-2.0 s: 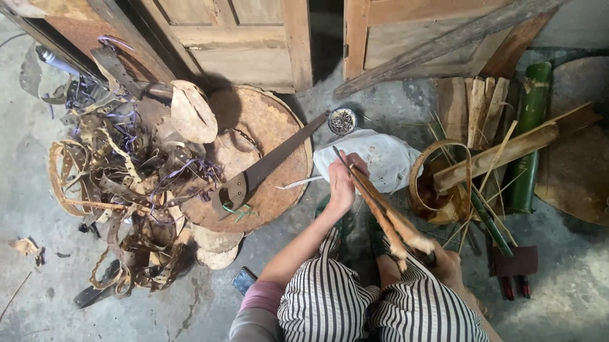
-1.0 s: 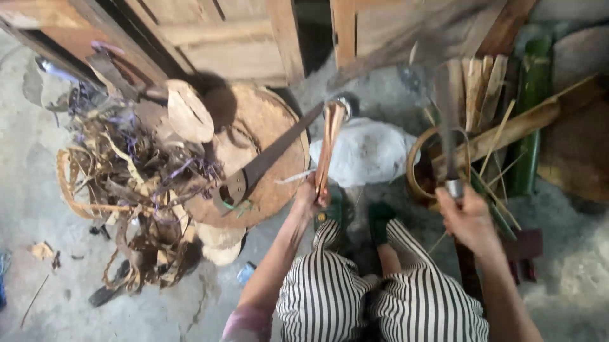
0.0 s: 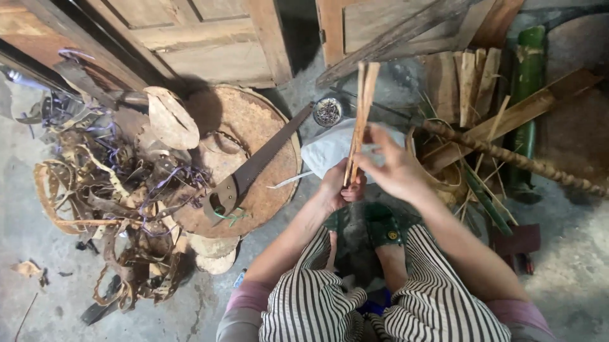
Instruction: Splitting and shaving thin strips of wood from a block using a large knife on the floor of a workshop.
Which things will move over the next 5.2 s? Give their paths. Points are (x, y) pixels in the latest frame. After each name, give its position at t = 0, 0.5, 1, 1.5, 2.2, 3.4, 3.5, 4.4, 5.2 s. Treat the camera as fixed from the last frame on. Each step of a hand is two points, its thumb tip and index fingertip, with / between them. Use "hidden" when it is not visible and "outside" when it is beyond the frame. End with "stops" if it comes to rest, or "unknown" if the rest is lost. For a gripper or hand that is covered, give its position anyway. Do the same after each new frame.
flat piece of wood: (361, 125) (382, 121) (371, 168) (373, 184) (373, 192) (387, 214) (388, 214) (413, 192) (397, 168)
left hand: (349, 157)/(360, 181) (373, 185)/(373, 170) (351, 235)/(351, 222) (343, 248)/(347, 236) (361, 222)/(354, 219) (365, 243)/(357, 238) (363, 243)/(356, 237) (365, 241)/(367, 213) (386, 199)/(378, 189)
right hand: (351, 161)/(360, 134) (372, 159)/(375, 147) (361, 196)/(358, 183) (362, 203)/(353, 180) (364, 195)/(360, 170) (378, 214)/(381, 197) (377, 218)/(380, 198) (389, 211)/(385, 169) (375, 180)/(369, 142)

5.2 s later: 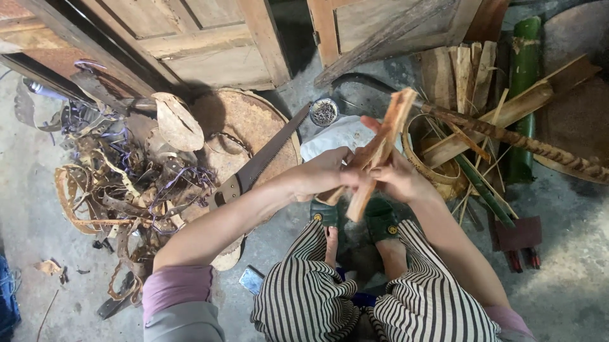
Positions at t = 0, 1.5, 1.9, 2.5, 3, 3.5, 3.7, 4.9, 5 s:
flat piece of wood: (381, 152) (360, 152) (359, 147) (376, 133) (381, 152) (383, 169) (374, 152) (361, 127) (360, 128)
left hand: (369, 181)/(364, 174) (347, 140)/(346, 158) (344, 141)/(343, 156) (323, 163)/(328, 155) (329, 209)/(339, 164) (348, 199)/(352, 173) (347, 200)/(343, 176) (357, 157)/(356, 133) (356, 155)/(356, 133)
right hand: (359, 164)/(355, 129) (367, 124)/(342, 144) (364, 122)/(344, 137) (360, 137)/(370, 118) (349, 179)/(362, 117) (356, 190)/(333, 168) (367, 178)/(355, 164) (365, 128)/(364, 111) (366, 130)/(364, 111)

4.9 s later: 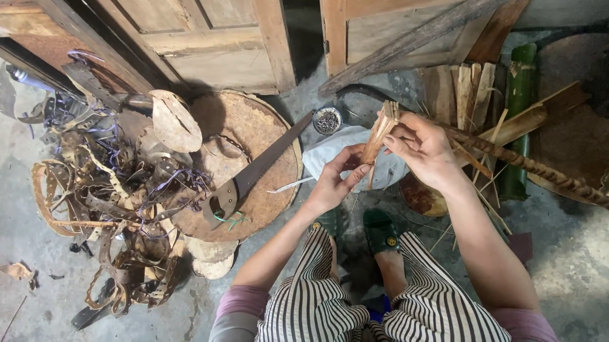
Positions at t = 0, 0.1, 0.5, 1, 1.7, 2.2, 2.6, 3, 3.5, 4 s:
flat piece of wood: (379, 138) (377, 139) (376, 141) (376, 147) (360, 140) (342, 132) (341, 134) stops
left hand: (373, 168)/(372, 144) (372, 166)/(372, 143) (373, 169)/(374, 149) (374, 170)/(376, 156) (366, 157)/(363, 144) (347, 145)/(348, 137) (343, 146)/(347, 138) (354, 161)/(349, 138) (352, 164)/(352, 139) (349, 158)/(354, 143)
right hand: (385, 139)/(383, 122) (384, 141)/(383, 123) (384, 135)/(383, 117) (384, 148)/(386, 120) (382, 144)/(377, 120) (367, 174)/(357, 141) (363, 177)/(358, 137) (364, 180)/(360, 142) (363, 185)/(367, 144) (348, 186)/(362, 147)

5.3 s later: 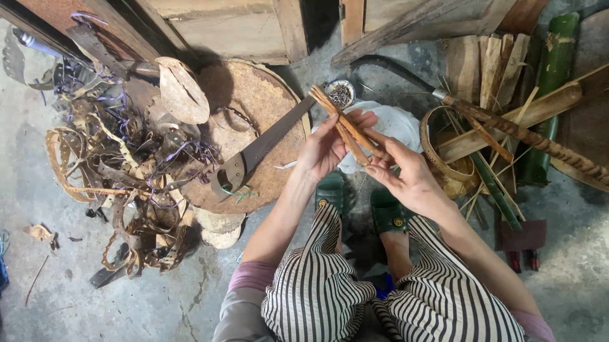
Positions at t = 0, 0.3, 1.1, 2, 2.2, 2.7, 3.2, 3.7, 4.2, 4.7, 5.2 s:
flat piece of wood: (343, 123) (350, 131) (381, 131) (378, 142) (377, 142) (378, 131) (357, 118) (336, 105) (321, 99) (355, 108) (269, 74)
thin reddish wood strip: hidden hidden (414, 131) (396, 134) (395, 139) (398, 140) (375, 142) (352, 145) (351, 149) (369, 179) (352, 155)
left hand: (336, 114)/(362, 108) (344, 115)/(369, 125) (353, 139)/(368, 153) (371, 157)/(377, 144) (370, 157)/(377, 143) (380, 141)/(393, 117) (362, 110)/(370, 117) (338, 79)/(349, 97) (316, 77)/(332, 98) (368, 81)/(376, 106) (223, 26)/(252, 34)
right hand: (366, 170)/(365, 136) (364, 159)/(358, 131) (410, 124)/(400, 136) (408, 129)/(414, 104) (400, 135)/(405, 122) (389, 140)/(398, 129) (367, 142)/(376, 137) (359, 156)/(359, 154) (368, 171)/(358, 135) (349, 143)/(339, 154) (359, 178)/(360, 191)

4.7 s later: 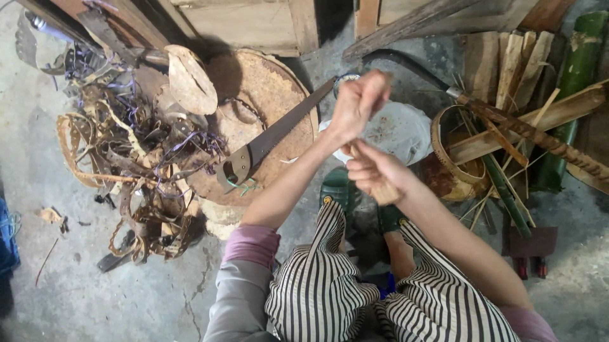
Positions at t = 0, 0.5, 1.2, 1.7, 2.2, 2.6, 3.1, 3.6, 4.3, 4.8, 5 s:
flat piece of wood: (362, 106) (276, 68) (337, 104) (366, 100) (359, 105) (369, 109) (375, 110) (385, 112) (368, 123) (355, 119) (352, 118)
thin reddish wood strip: (373, 179) (357, 153) (453, 122) stops
left hand: (377, 79)/(383, 105) (230, 17)/(260, 25) (297, 48)/(318, 68) (373, 135)/(361, 96) (365, 144)/(358, 109) (365, 156)/(363, 115) (369, 166)/(358, 121) (380, 164)/(362, 119) (359, 128)/(364, 119) (354, 125)/(346, 115) (352, 124)/(342, 111)
right hand: (355, 141)/(344, 152) (363, 177)/(363, 190) (364, 156)/(363, 129) (383, 146)/(375, 152) (375, 154)/(374, 153) (363, 168)/(365, 166) (367, 170)/(360, 190) (383, 164)/(373, 170) (390, 164)/(360, 161) (401, 148)/(361, 153) (418, 136)/(374, 155)

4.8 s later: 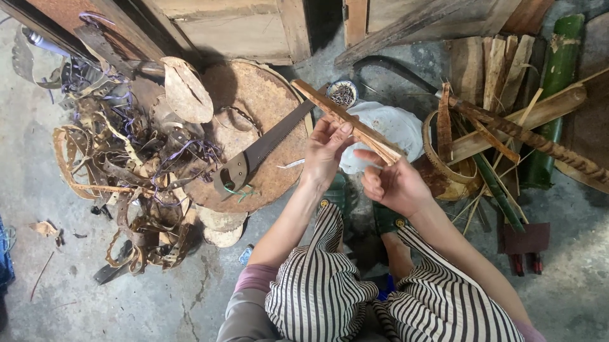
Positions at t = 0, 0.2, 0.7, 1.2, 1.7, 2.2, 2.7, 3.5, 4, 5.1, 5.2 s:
long-handled curved knife: (480, 114) (480, 114) (480, 114) (480, 114) (480, 114) (480, 114) (480, 114) (480, 114) (480, 114) (495, 126) (495, 120)
flat piece of wood: (348, 122) (345, 121) (341, 122) (342, 121) (343, 117) (344, 115) (338, 116) (347, 119) (361, 133) (352, 121) (352, 121)
left hand: (348, 127)/(340, 118) (346, 127)/(336, 114) (344, 125)/(335, 112) (338, 126)/(332, 113) (327, 121)/(335, 107) (350, 127)/(339, 103) (355, 128)/(342, 121) (362, 142)/(360, 121) (328, 135)/(326, 135) (335, 120)/(331, 117) (339, 123)/(333, 121)
right hand: (394, 148)/(356, 154) (410, 135)/(368, 155) (392, 154)/(374, 143) (395, 149)/(370, 144) (392, 152)/(370, 148) (391, 154)/(371, 144) (392, 150)/(360, 157) (378, 158)/(372, 173) (423, 125)/(409, 141) (495, 131)/(496, 125) (487, 130)/(505, 106)

